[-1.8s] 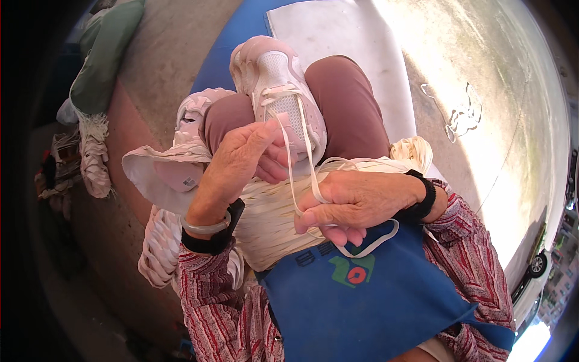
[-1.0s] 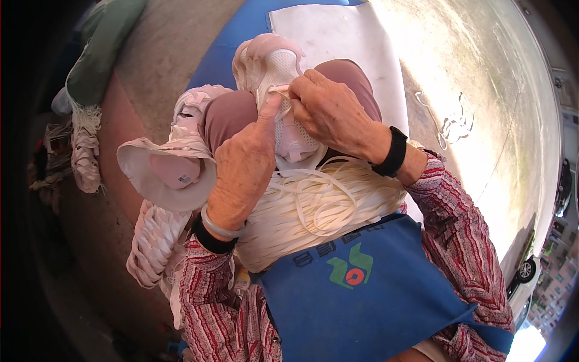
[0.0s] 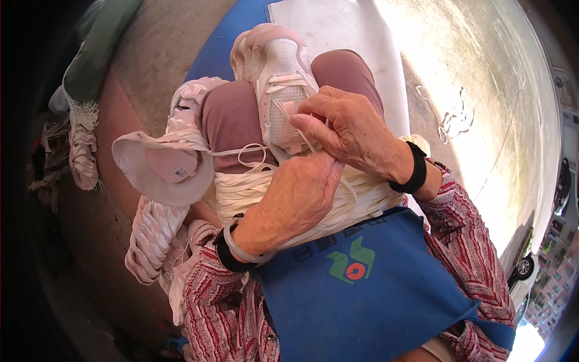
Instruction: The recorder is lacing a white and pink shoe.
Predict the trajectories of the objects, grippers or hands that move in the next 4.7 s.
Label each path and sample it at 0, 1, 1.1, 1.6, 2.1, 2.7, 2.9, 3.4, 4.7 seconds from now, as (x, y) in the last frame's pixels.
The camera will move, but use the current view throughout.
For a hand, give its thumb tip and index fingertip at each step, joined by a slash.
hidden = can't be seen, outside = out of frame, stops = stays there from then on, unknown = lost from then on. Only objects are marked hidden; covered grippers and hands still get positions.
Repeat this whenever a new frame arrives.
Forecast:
flat white shoelace: (288, 101) (291, 120) (291, 120) (279, 117) (272, 119) (278, 109) (281, 110) (301, 96) (288, 95)
left hand: (342, 165)/(333, 166) (261, 160)/(277, 170) (246, 137)/(264, 145) (303, 129)/(308, 132) (311, 119)/(310, 138) (300, 104)/(288, 114) (291, 112)/(280, 119) (282, 114)/(288, 114) (129, 171)/(131, 144)
right hand: (302, 118)/(303, 112) (303, 156)/(298, 156) (304, 154)/(298, 153) (293, 171)/(294, 183) (287, 209)/(298, 210) (303, 199)/(312, 204) (302, 192)/(308, 197) (382, 101)/(369, 121) (348, 107)/(340, 89)

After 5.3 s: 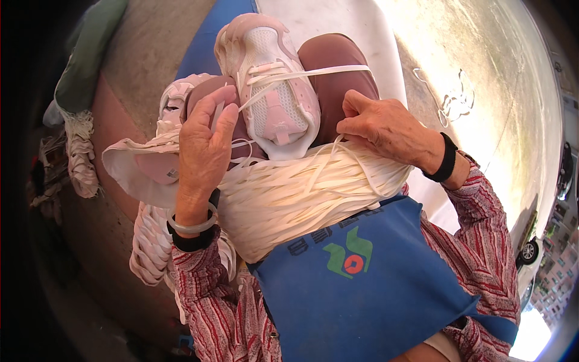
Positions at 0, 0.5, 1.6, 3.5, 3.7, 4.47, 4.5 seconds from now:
white and pink shoe: (274, 85) (274, 85) (274, 85) (271, 83) (268, 82) (263, 77) (263, 77)
left hand: (231, 102)/(233, 90) (236, 99)/(230, 96) (238, 99)/(239, 91) (241, 88)/(229, 89) (240, 92)/(229, 96) (236, 92)/(227, 89) (235, 91)/(225, 88)
right hand: (354, 136)/(349, 132) (351, 114)/(355, 113) (320, 82)/(319, 81) (307, 97)/(300, 86) (298, 91)/(298, 86) (262, 100)/(265, 95) (260, 100)/(263, 95)

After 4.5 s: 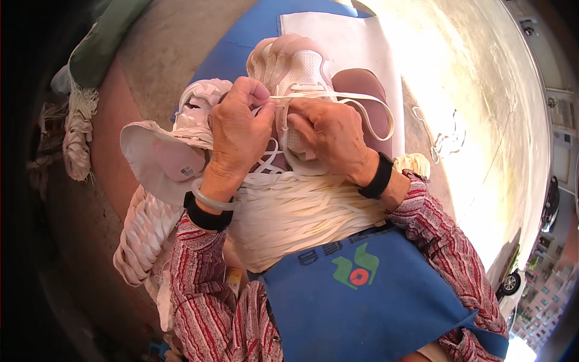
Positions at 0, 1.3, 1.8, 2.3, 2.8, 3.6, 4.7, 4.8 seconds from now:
flat white shoelace: (309, 94) (312, 95) (320, 113) (325, 128) (318, 117) (311, 123) (307, 109) (308, 110)
left hand: (272, 102)/(265, 97) (277, 120)/(275, 107) (322, 122)/(341, 142) (437, 256)/(420, 252) (288, 111)/(284, 103) (286, 119)/(279, 135) (303, 139)/(303, 116) (298, 145)/(296, 134)
right hand: (296, 115)/(297, 112) (301, 123)/(308, 118) (351, 273)/(343, 269) (340, 142)/(322, 162) (352, 183)/(339, 200) (330, 224)/(333, 214) (323, 108)/(323, 99) (325, 114)/(324, 105)

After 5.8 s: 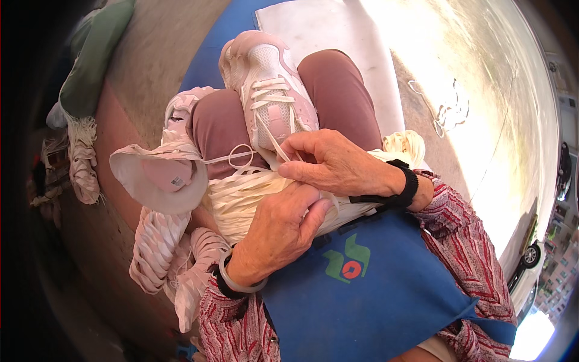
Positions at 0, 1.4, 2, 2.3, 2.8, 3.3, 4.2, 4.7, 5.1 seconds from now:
flat white shoelace: (271, 118) (275, 106) (278, 105) (279, 107) (274, 104) stops
left hand: (327, 206)/(318, 204) (108, 234)/(115, 242) (78, 240)/(72, 219) (167, 148)/(178, 134) (233, 118)/(230, 120) (236, 117)/(233, 114) (237, 122)/(239, 120) (245, 119)/(244, 118) (252, 132)/(241, 115)
right hand: (282, 167)/(295, 165) (372, 95)/(361, 102) (392, 83)/(384, 76) (358, 149)/(344, 146) (345, 123)/(345, 120) (316, 102)/(312, 94) (309, 107)/(311, 103) (304, 112)/(307, 106) (306, 126)/(317, 107)

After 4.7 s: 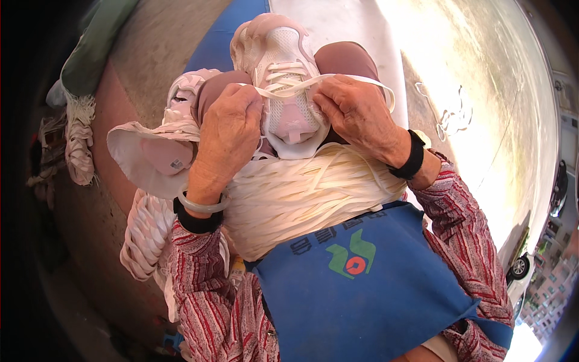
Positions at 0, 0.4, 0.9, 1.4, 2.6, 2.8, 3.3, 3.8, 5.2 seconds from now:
left hand: (255, 103)/(253, 103) (262, 117)/(251, 99) (256, 114)/(258, 95) (261, 116)/(269, 96) (274, 99)/(271, 93) (277, 141)/(274, 131) (315, 219)/(311, 209) (270, 132)/(264, 132) (278, 107)/(278, 95)
right hand: (317, 102)/(321, 96) (318, 117)/(330, 98) (323, 120)/(314, 102) (307, 110)/(305, 103) (301, 181)/(303, 175) (312, 142)/(307, 135) (325, 95)/(317, 91) (329, 180)/(327, 176) (307, 101)/(304, 101)

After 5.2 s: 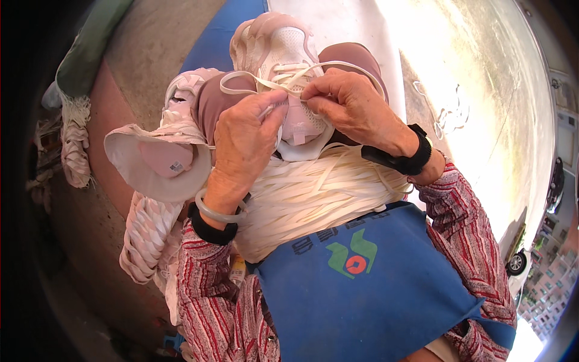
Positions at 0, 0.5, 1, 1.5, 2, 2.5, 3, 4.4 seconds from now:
left hand: (282, 107)/(281, 94) (284, 105)/(281, 92) (283, 108)/(280, 96) (285, 104)/(284, 92) (283, 102)/(279, 97) (245, 156)/(247, 152) (289, 119)/(279, 128) (258, 116)/(250, 131)
right hand: (313, 101)/(309, 100) (311, 97)/(307, 95) (314, 103)/(316, 96) (311, 96)/(304, 89) (307, 106)/(304, 90) (282, 148)/(280, 139) (235, 293)/(235, 280) (316, 98)/(315, 90)

